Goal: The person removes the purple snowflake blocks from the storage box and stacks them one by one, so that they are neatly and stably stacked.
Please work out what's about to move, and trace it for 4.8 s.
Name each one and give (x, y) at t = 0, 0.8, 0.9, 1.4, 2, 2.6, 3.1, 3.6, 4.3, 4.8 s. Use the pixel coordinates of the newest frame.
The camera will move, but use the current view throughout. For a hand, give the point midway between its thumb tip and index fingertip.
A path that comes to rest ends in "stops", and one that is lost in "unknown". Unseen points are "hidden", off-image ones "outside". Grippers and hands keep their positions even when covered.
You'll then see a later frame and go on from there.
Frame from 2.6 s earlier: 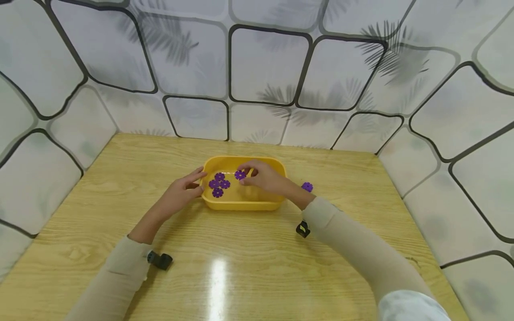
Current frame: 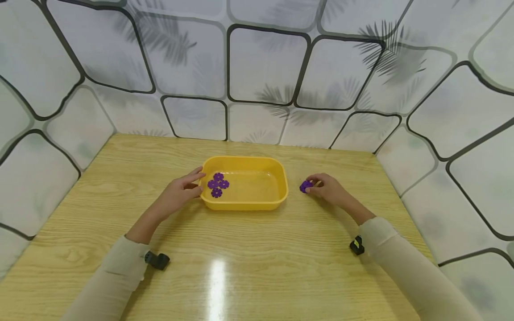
right hand: (305, 184) (303, 186) (303, 186) (303, 187) (304, 186) (303, 170) (277, 165) (248, 172) (226, 180) (224, 183)

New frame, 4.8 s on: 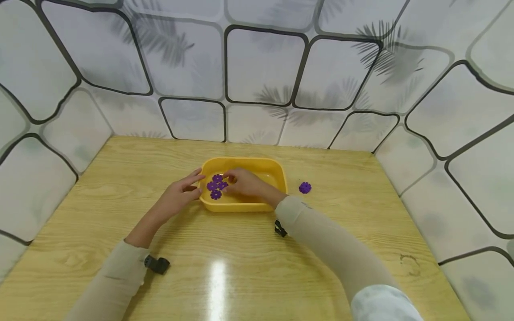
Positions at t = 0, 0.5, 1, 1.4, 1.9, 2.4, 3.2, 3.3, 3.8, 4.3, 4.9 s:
purple snowflake block: (222, 185) (223, 186) (223, 186) (224, 187) (224, 185) (224, 186) (224, 185) (224, 185) (225, 185) (224, 179) (230, 177)

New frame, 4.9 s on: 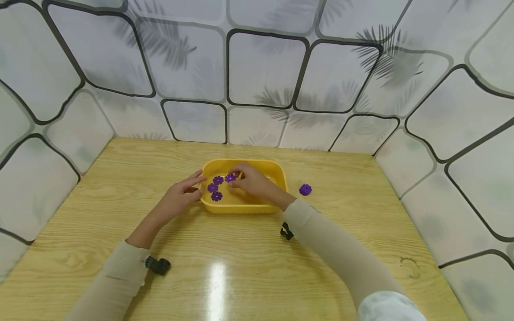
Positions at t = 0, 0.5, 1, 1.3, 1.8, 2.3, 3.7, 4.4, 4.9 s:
purple snowflake block: (230, 178) (245, 175) (272, 170) (290, 169) (305, 179) (307, 185) stops
right hand: (228, 179) (243, 177) (270, 171) (287, 171) (303, 180) (305, 185) (291, 169) (248, 177) (227, 186)

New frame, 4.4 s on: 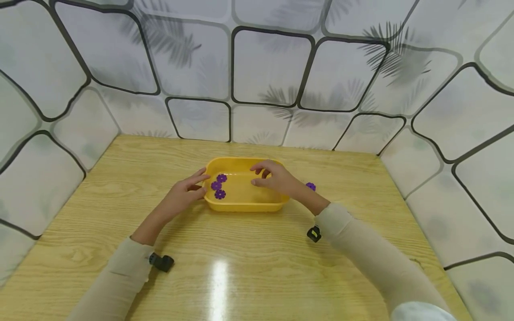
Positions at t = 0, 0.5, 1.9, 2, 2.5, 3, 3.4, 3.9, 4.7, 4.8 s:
purple snowflake block: (220, 194) (220, 194) (220, 194) (220, 194) (220, 192) (221, 192) (220, 193) (234, 183) (259, 175) (263, 173)
right hand: (252, 176) (231, 184) (221, 195) (221, 195) (220, 192) (220, 194) (218, 195) (232, 184) (259, 177) (262, 175)

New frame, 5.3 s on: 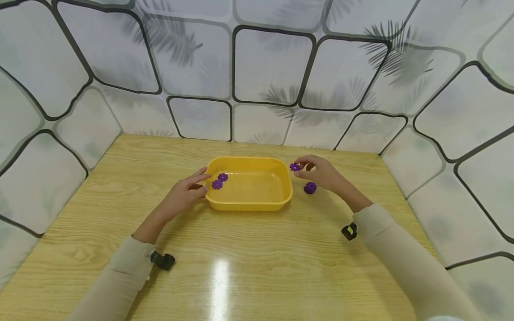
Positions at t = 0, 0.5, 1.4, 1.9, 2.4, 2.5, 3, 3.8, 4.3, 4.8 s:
purple snowflake block: (295, 167) (311, 178) (311, 185) stops
right hand: (293, 169) (309, 179) (313, 181) (302, 171) (272, 166) (266, 166) (231, 175) (217, 183) stops

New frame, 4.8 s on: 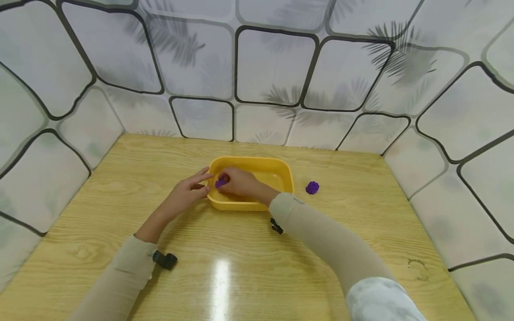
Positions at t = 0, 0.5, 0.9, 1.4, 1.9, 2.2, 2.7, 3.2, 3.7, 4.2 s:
purple snowflake block: (220, 184) (228, 180) (237, 180) (256, 173) (286, 168) (303, 171) (316, 179) (314, 184) stops
right hand: (219, 185) (225, 182) (235, 182) (254, 175) (283, 169) (301, 172) (313, 180) (312, 184) stops

